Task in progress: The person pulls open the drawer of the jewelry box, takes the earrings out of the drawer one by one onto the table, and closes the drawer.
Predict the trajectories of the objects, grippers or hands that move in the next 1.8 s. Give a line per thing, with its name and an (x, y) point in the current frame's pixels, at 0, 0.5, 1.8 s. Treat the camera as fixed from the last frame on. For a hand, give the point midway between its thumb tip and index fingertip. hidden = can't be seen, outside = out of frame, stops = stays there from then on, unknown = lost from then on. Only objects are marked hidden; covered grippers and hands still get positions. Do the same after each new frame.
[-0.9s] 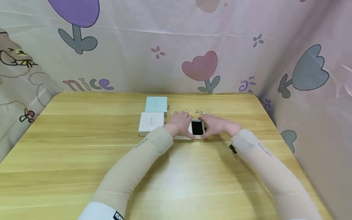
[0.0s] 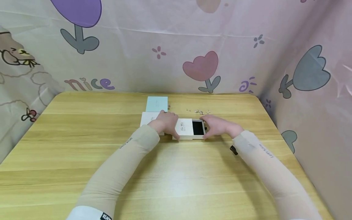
right hand: (198, 128) (193, 128) (187, 129)

